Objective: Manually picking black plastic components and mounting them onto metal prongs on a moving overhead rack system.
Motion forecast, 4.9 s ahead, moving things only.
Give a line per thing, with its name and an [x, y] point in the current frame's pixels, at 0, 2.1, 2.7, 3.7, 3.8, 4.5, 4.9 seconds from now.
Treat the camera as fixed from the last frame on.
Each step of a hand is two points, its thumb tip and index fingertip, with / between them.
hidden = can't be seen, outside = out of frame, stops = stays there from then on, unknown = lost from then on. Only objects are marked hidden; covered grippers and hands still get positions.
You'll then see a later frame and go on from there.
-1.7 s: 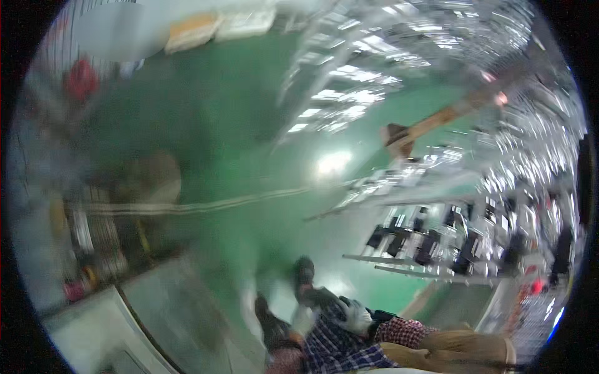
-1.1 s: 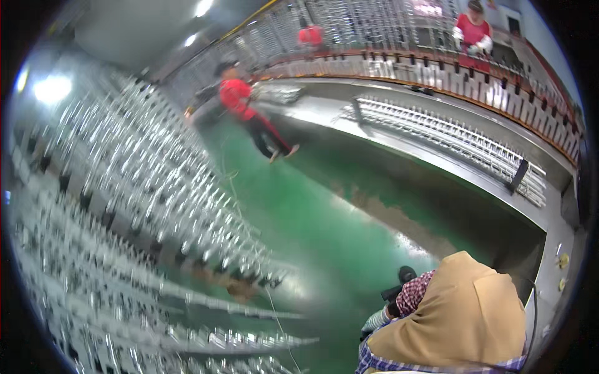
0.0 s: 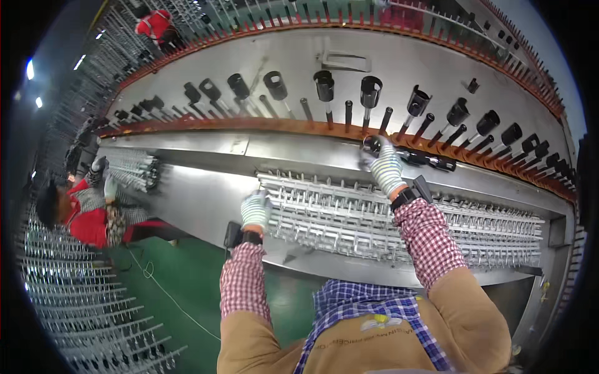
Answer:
long metal pronged rack: hidden [412, 269] [416, 287] [408, 265] stops
black plastic component: hidden hidden [174, 118] [252, 275] [254, 272] [276, 240] [276, 240]
black plastic component: hidden hidden [185, 103] [255, 295] [255, 293] [295, 267] [317, 250]
black plastic component: hidden hidden hidden [380, 193] [381, 219] [422, 258] [394, 270]
left hand: [266, 201]/[265, 194] [259, 247]/[266, 234] [193, 110]/[194, 109] [280, 275]/[280, 273] [282, 271]/[281, 269] [327, 260]/[314, 258] [325, 265]/[315, 247]
right hand: [364, 156]/[376, 139] [481, 280]/[487, 273] [414, 237]/[416, 232] [362, 188]/[360, 194] [361, 219]/[359, 224] [383, 265]/[379, 265] [366, 273]/[365, 262]

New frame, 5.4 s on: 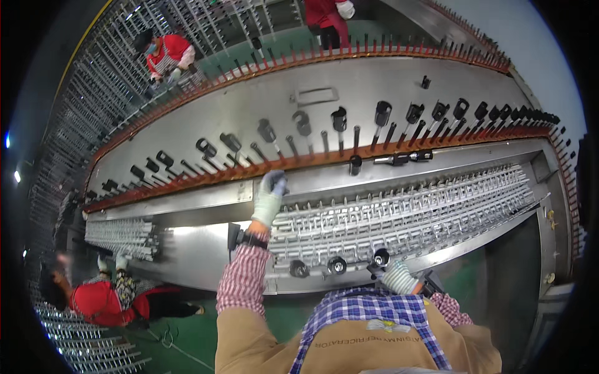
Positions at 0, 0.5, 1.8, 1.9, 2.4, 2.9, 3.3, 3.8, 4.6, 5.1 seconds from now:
long metal pronged rack: [421, 259] [418, 262] [448, 239] [448, 239] [448, 239] [448, 239] [477, 229] stops
black plastic component: hidden [264, 129] [390, 276] [384, 265] [392, 233] stops
black plastic component: hidden hidden [385, 295] [382, 284] [394, 277] [411, 232] [401, 231] stops
black plastic component: hidden hidden [483, 208] [480, 216] [475, 210] [449, 223] stops
black plastic component: hidden hidden hidden hidden hidden hidden hidden [455, 119] [466, 212] [430, 232]
black plastic component: hidden hidden hidden hidden hidden hidden hidden hidden [533, 180] [489, 229]
black plastic component: hidden hidden hidden hidden hidden hidden hidden hidden [529, 121] [519, 191]
left hand: [281, 180]/[279, 172] [305, 128]/[300, 127] [400, 264]/[391, 261] [395, 254]/[389, 254] [421, 257]/[406, 248] [421, 250]/[416, 244] [443, 149]/[433, 140] [468, 123]/[465, 117] [477, 209]/[472, 206] [447, 229]/[440, 233]
right hand: [371, 270]/[374, 265] [379, 271]/[373, 261] [468, 218]/[462, 224] [466, 228]/[460, 233] [462, 225]/[454, 230] [445, 237]/[443, 233] [473, 227]/[459, 220] [506, 174]/[497, 177] [515, 125]/[511, 131] [503, 205]/[498, 212]

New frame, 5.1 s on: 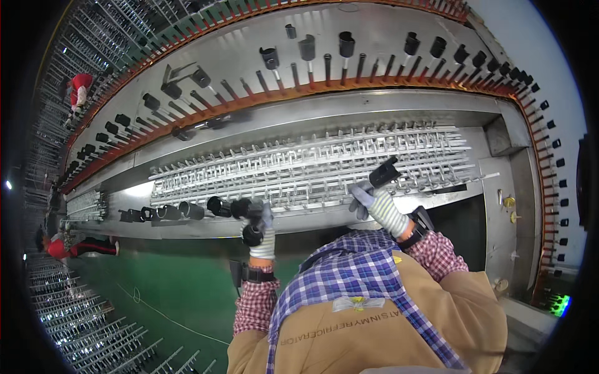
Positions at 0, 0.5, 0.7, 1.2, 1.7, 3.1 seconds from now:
long metal pronged rack: [304, 209] [304, 209] [304, 209] [328, 207] [399, 187] [399, 187]
black plastic component: [245, 209] [258, 199] stops
black plastic component: [253, 234] [288, 251] [295, 206] [354, 184] stops
black plastic component: [384, 173] [357, 191] [369, 188] [368, 184] stops
left hand: [271, 207]/[268, 210] [300, 220]/[289, 207] [304, 201]/[298, 199] [290, 205]/[283, 199] [360, 115]/[347, 104] [420, 185]/[421, 181]
right hand: [358, 188]/[356, 195] [336, 204]/[346, 206] [337, 197]/[339, 199] [337, 211]/[336, 209] [405, 154]/[391, 153] [463, 69]/[464, 72]

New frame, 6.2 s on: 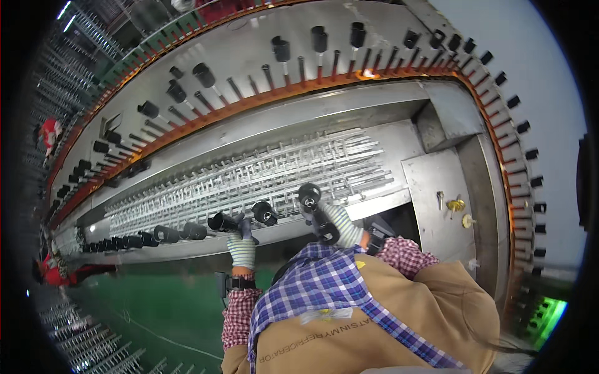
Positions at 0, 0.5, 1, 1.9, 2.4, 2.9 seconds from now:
long metal pronged rack: [220, 234] [201, 238] [166, 246] [190, 358] hidden hidden
black plastic component: [87, 248] [82, 253] [74, 275] outside hidden hidden
black plastic component: [94, 247] [90, 251] [79, 271] outside hidden hidden
black plastic component: [101, 246] [97, 248] [85, 267] [225, 373] hidden hidden
black plastic component: [109, 245] [106, 245] [91, 263] [219, 373] hidden hidden
black plastic component: [119, 243] [116, 240] [100, 256] [210, 370] hidden hidden
black plastic component: [133, 242] [130, 236] [114, 248] [199, 367] hidden hidden
black plastic component: [148, 239] [143, 238] [121, 253] [184, 373] hidden hidden
black plastic component: [167, 235] [163, 229] [144, 244] [166, 369] hidden hidden
black plastic component: [193, 231] [195, 223] [174, 230] [139, 362] hidden hidden
black plastic component: [223, 223] [234, 207] [235, 207] [98, 349] hidden hidden
black plastic component: [265, 213] [278, 198] [267, 206] hidden hidden hidden
black plastic component: [309, 196] [322, 192] [308, 209] hidden hidden hidden
black plastic component: [326, 229] [373, 190] [310, 248] hidden hidden hidden
left hand: [246, 220]/[243, 215] [200, 237]/[203, 233] [148, 239]/[159, 227] [209, 357]/[204, 356] outside outside
right hand: [318, 206]/[309, 209] [349, 213]/[353, 209] [379, 201]/[380, 191] [179, 363]/[175, 364] outside unknown

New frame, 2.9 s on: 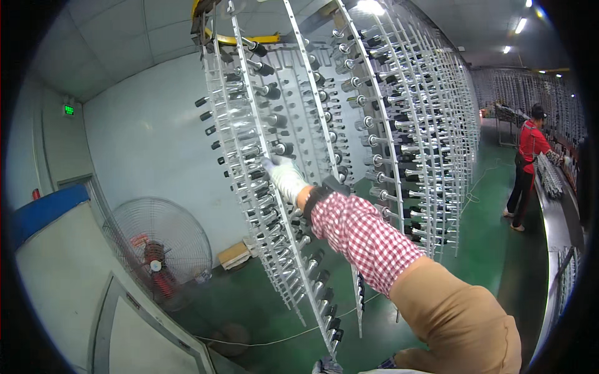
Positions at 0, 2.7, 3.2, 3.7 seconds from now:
left hand: [322, 359]/[325, 362] [571, 206]/[571, 206] unknown

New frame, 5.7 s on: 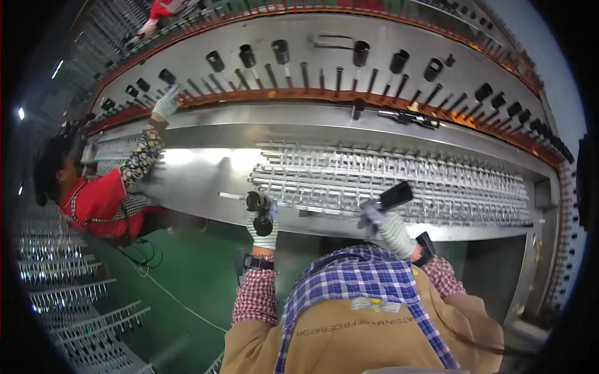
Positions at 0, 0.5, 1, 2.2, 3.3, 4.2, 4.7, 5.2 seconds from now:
long metal pronged rack: [374, 217] [374, 217] [423, 230] [406, 228] stops
black plastic component: [256, 201] [265, 187] stops
black plastic component: [263, 224] [293, 196] [297, 195] [304, 195] stops
black plastic component: [395, 195] [377, 197] [338, 200] [344, 203] stops
black plastic component: hidden hidden hidden [528, 132] [381, 193] [373, 216] stops
black plastic component: hidden hidden hidden [522, 148] [394, 220] [409, 222] stops
black plastic component: hidden hidden hidden hidden hidden [498, 110] [521, 158] [532, 136]
left hand: [274, 202]/[270, 197] [310, 204]/[302, 199] [310, 200]/[306, 193] [500, 232]/[504, 172] outside [517, 326]/[527, 307] [553, 258]/[553, 253] [430, 253]/[432, 247]
right hand: [378, 203]/[372, 207] [349, 206]/[346, 207] [338, 219]/[339, 205] [514, 135]/[508, 133] [386, 210]/[384, 198] [487, 124]/[486, 124] [517, 142]/[515, 144] [519, 136]/[518, 132]

